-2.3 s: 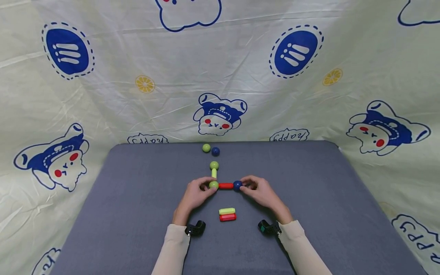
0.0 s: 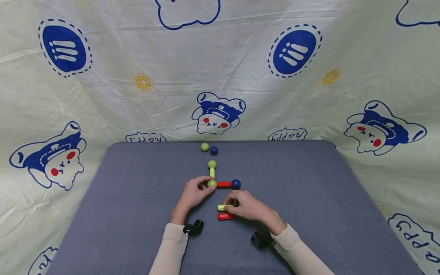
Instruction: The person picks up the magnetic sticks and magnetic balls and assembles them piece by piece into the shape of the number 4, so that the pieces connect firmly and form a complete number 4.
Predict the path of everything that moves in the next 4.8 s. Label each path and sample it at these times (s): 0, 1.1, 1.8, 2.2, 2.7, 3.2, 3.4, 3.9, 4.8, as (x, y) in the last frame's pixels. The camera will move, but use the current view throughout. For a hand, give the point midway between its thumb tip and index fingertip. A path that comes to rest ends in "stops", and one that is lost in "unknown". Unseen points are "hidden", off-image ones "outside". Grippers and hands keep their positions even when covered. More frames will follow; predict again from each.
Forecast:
light green magnetic stick: (224, 208) (231, 181) (232, 172) (232, 170) (234, 170) (235, 171) stops
right hand: (231, 206) (237, 182) (240, 173) (239, 170) (241, 166) (242, 167) (242, 168) (242, 169) (240, 162)

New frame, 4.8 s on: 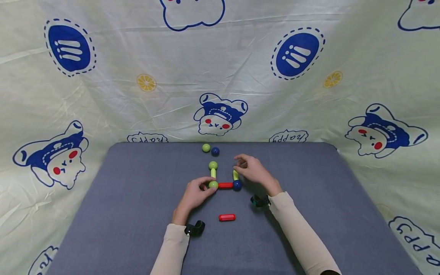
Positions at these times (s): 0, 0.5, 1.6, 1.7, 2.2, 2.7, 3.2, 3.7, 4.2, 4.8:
dark blue magnetic ball: (215, 152) (215, 152) (215, 153) (214, 153) (223, 156) (229, 159) (233, 162) (235, 162) stops
right hand: (241, 163) (232, 153) (223, 151) (223, 152) (231, 155) (236, 159) (241, 161) (243, 161) stops

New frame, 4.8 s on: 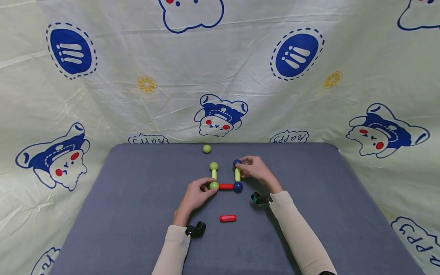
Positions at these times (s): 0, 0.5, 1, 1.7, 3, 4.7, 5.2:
red magnetic stick: (228, 218) (228, 218) (228, 218) (228, 218) (228, 219) (247, 196) (248, 193)
right hand: (245, 163) (245, 164) (247, 167) (250, 190) (239, 218) (257, 198) (258, 195)

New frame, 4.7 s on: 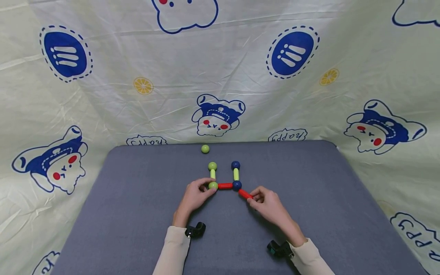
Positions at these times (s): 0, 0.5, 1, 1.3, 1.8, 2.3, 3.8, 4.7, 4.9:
red magnetic stick: (245, 195) (246, 192) (245, 193) (244, 195) (239, 197) stops
left hand: (224, 184) (224, 184) (223, 184) (223, 184) (223, 184) (223, 184) (223, 183) (210, 157) (210, 149)
right hand: (256, 197) (256, 194) (255, 195) (253, 196) (247, 198) (246, 197) (245, 182) stops

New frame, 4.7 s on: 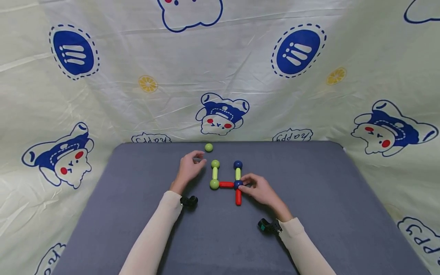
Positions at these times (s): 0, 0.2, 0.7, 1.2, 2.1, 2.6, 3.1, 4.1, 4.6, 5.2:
light green magnetic ball: (208, 147) (208, 147) (209, 147) (209, 150) (202, 169) (206, 175) (216, 180) (237, 202) (240, 206) (240, 209)
left hand: (213, 156) (213, 148) (218, 145) (218, 148) (211, 169) (215, 173) (225, 181) (244, 201) (248, 206) (248, 209)

